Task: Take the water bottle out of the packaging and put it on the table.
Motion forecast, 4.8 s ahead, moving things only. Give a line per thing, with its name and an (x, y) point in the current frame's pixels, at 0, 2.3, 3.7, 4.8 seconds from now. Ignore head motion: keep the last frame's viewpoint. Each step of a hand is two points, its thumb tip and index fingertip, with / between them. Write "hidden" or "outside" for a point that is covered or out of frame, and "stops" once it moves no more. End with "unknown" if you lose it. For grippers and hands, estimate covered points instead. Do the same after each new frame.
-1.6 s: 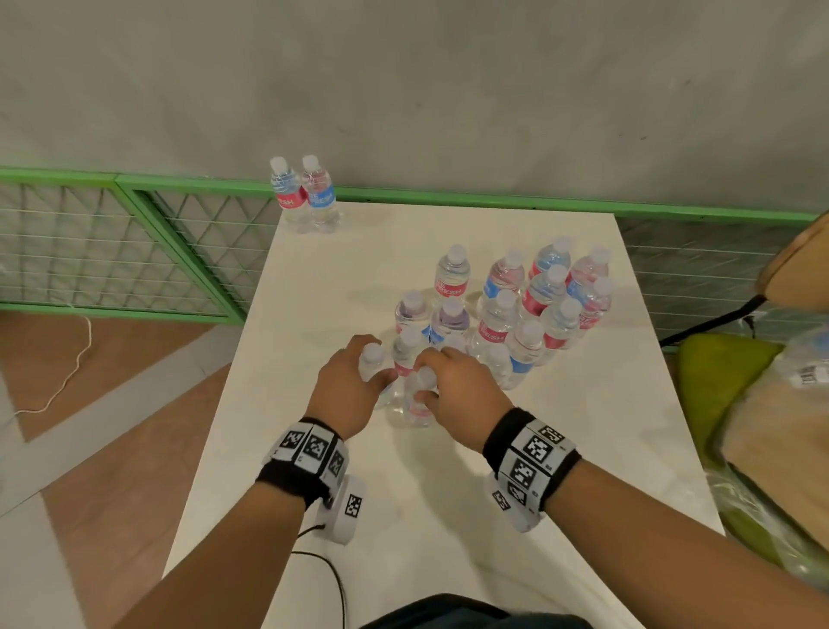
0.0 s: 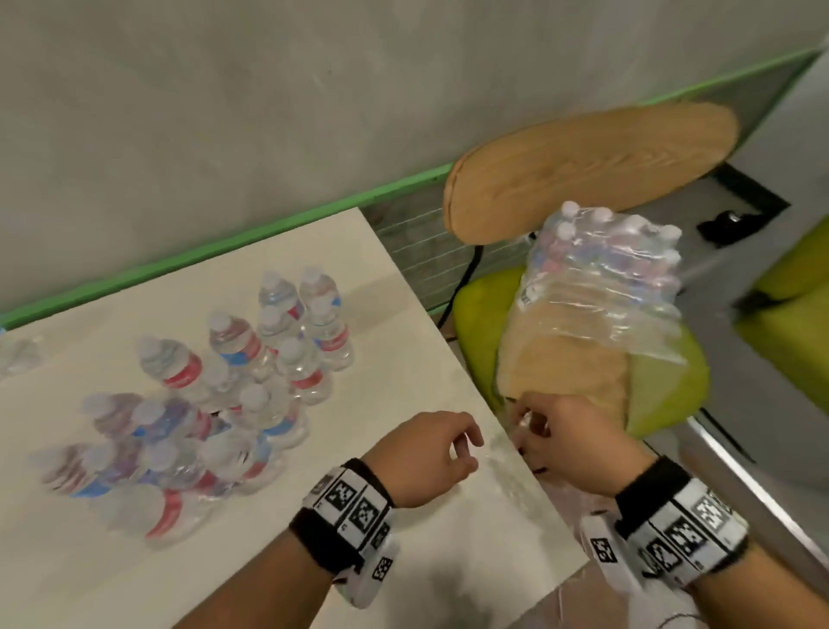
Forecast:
small water bottle with pink and blue label: hidden (519, 321) (323, 403) (319, 395)
small water bottle with pink and blue label: hidden (597, 372) (357, 384) (344, 360)
left hand: (478, 459)/(482, 446) (574, 350)/(562, 339) (324, 418)/(314, 377) (410, 382)/(421, 373)
right hand: (513, 436)/(513, 427) (606, 355)/(595, 367) (350, 400)/(348, 365) (487, 411)/(484, 406)

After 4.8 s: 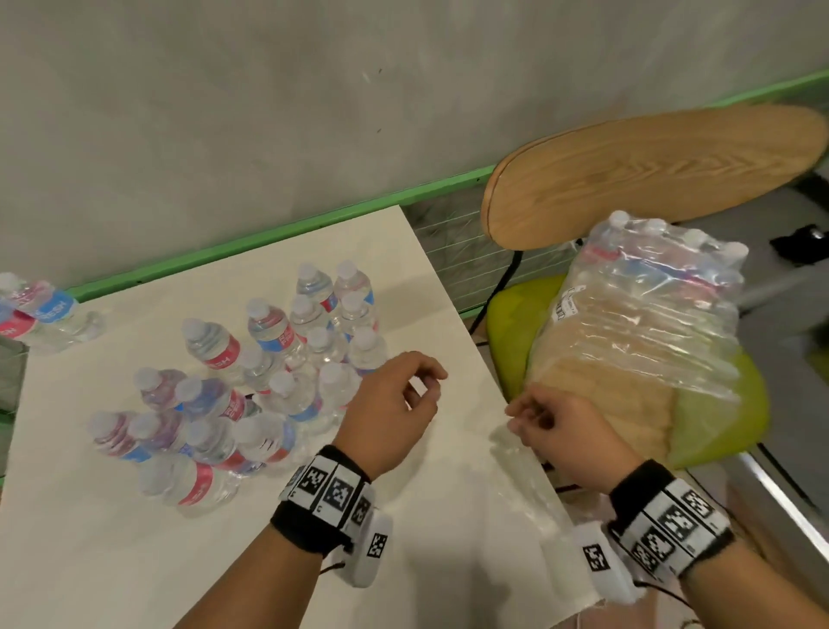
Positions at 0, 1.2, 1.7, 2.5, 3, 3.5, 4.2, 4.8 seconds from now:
small water bottle with pink and blue label: (646, 257) (650, 251) (637, 297) (612, 383) (476, 440) (252, 516) (219, 474) (210, 482)
small water bottle with pink and blue label: (683, 267) (684, 261) (670, 310) (645, 398) (561, 451) (357, 483) (311, 426) (307, 424)
left hand: (435, 387)/(446, 379) (655, 282)/(640, 289) unknown
right hand: (512, 424)/(510, 418) (677, 301)/(689, 296) unknown

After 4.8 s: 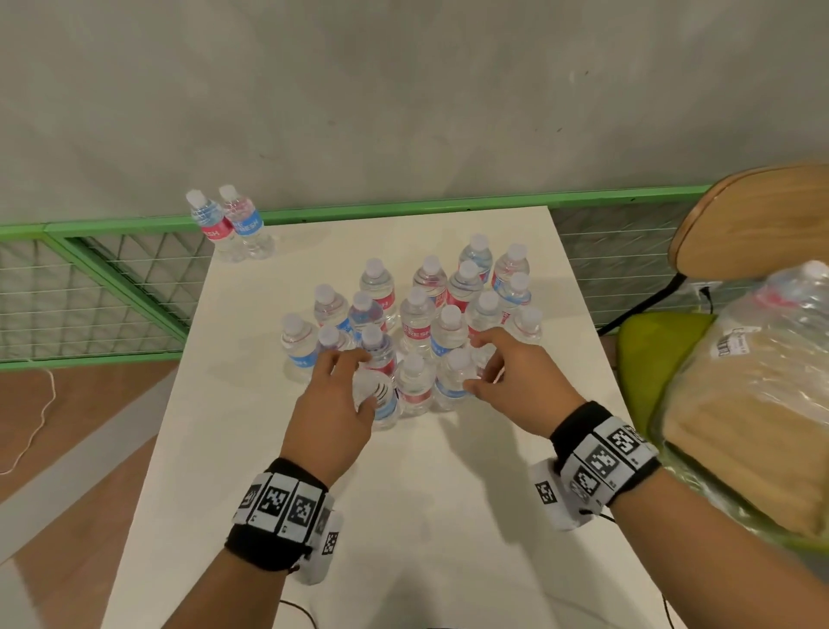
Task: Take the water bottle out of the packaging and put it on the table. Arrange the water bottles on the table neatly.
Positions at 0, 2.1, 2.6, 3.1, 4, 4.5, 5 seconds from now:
small water bottle with pink and blue label: (789, 288) (795, 297) (785, 322) (774, 348) (666, 443) (445, 452) (435, 409)
small water bottle with pink and blue label: hidden outside outside outside (752, 499) (512, 442) (483, 405)
left hand: (372, 402)/(369, 358) (777, 358)/(770, 344) unknown
right hand: (467, 384)/(472, 350) outside (809, 400)/(791, 411) outside (725, 485)/(735, 480) (511, 464)/(527, 425) (481, 425)/(485, 377)

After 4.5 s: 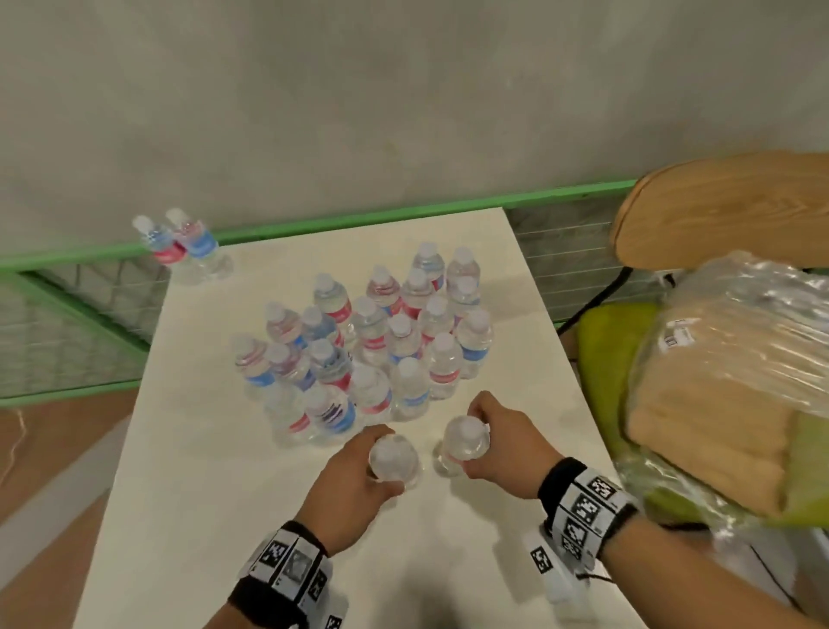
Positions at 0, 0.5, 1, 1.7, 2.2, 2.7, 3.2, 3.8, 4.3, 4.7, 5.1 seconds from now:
small water bottle with pink and blue label: (255, 364) (255, 364) (255, 364) (260, 366) (211, 394) (142, 404) (146, 402) (153, 335) (158, 283) (159, 274) (158, 272)
small water bottle with pink and blue label: (290, 412) (290, 412) (290, 412) (283, 411) (259, 424) (191, 397) (196, 391) (197, 325) (192, 278) (192, 269) (191, 267)
small water bottle with pink and blue label: (394, 462) (384, 419) stops
small water bottle with pink and blue label: (461, 445) (433, 411) stops
left hand: (403, 487)/(401, 441) (391, 439)/(381, 394) (354, 460)/(365, 431) (232, 375)/(245, 333) (185, 394)/(174, 377) (136, 393)/(119, 369) (121, 397)/(120, 372) (134, 326)/(129, 307) (141, 269)/(135, 253) (143, 261)/(137, 243) (144, 260)/(135, 241)
right hand: (461, 467)/(476, 427) (433, 431)/(434, 382) (442, 407)/(433, 377) (257, 426)/(240, 400) (223, 419)/(216, 406) (132, 395)/(173, 376) (166, 393)/(160, 368) (167, 321)/(176, 298) (166, 271)/(173, 250) (169, 259)/(171, 238) (170, 258)/(172, 233)

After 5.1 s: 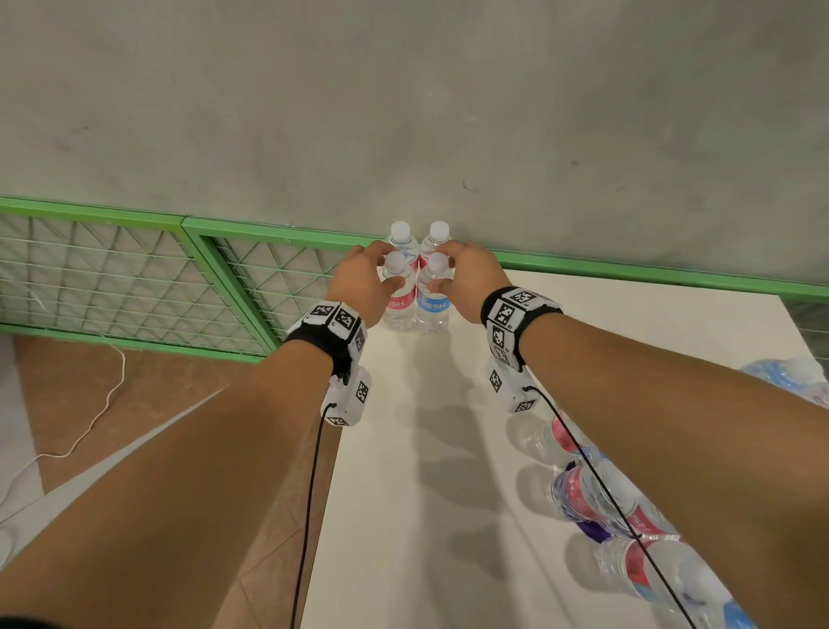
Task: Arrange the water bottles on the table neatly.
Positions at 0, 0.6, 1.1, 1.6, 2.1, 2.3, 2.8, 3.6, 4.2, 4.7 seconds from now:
small water bottle with pink and blue label: hidden hidden (671, 577) (641, 592) (506, 524) (505, 524) (498, 503) (435, 366) (430, 325) (429, 325)
small water bottle with pink and blue label: hidden hidden (614, 501) (551, 527) (444, 510) (443, 510) (440, 496) (397, 357) (393, 324) (392, 322)
left hand: (399, 278)/(391, 251) (438, 311)/(439, 296) (616, 526)/(653, 474) (570, 529)/(558, 503) (469, 509)/(441, 477) (458, 515)/(450, 476) (444, 523)/(450, 468) (395, 367)/(392, 324) (388, 329)/(383, 292) (391, 329)/(383, 289)
right hand: (433, 284)/(437, 253) (506, 315)/(515, 315) (709, 613)/(673, 564) (676, 615)/(659, 585) (503, 544)/(517, 496) (507, 549)/(509, 498) (508, 533)/(493, 478) (442, 368)/(434, 334) (436, 323)/(428, 294) (433, 323)/(429, 291)

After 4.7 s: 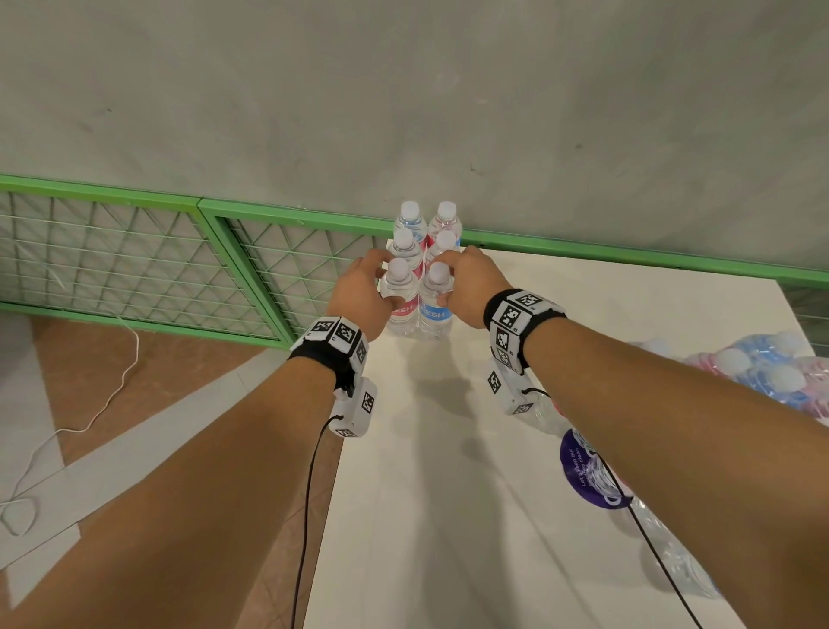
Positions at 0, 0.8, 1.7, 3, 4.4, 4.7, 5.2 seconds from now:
small water bottle with pink and blue label: hidden hidden (810, 614) (480, 443) (437, 359) (435, 344) (434, 336)
small water bottle with pink and blue label: hidden hidden (739, 569) (418, 433) (398, 359) (399, 341) (398, 333)
left hand: (400, 302)/(394, 264) (474, 332)/(480, 319) (749, 580)/(763, 550) (437, 427)/(420, 393) (395, 358)/(399, 320) (391, 335)/(396, 298) (392, 328)/(396, 292)
right hand: (441, 296)/(437, 266) (584, 340)/(580, 320) outside/(798, 578) (475, 432)/(489, 397) (438, 365)/(436, 324) (434, 347)/(443, 306) (437, 342)/(439, 294)

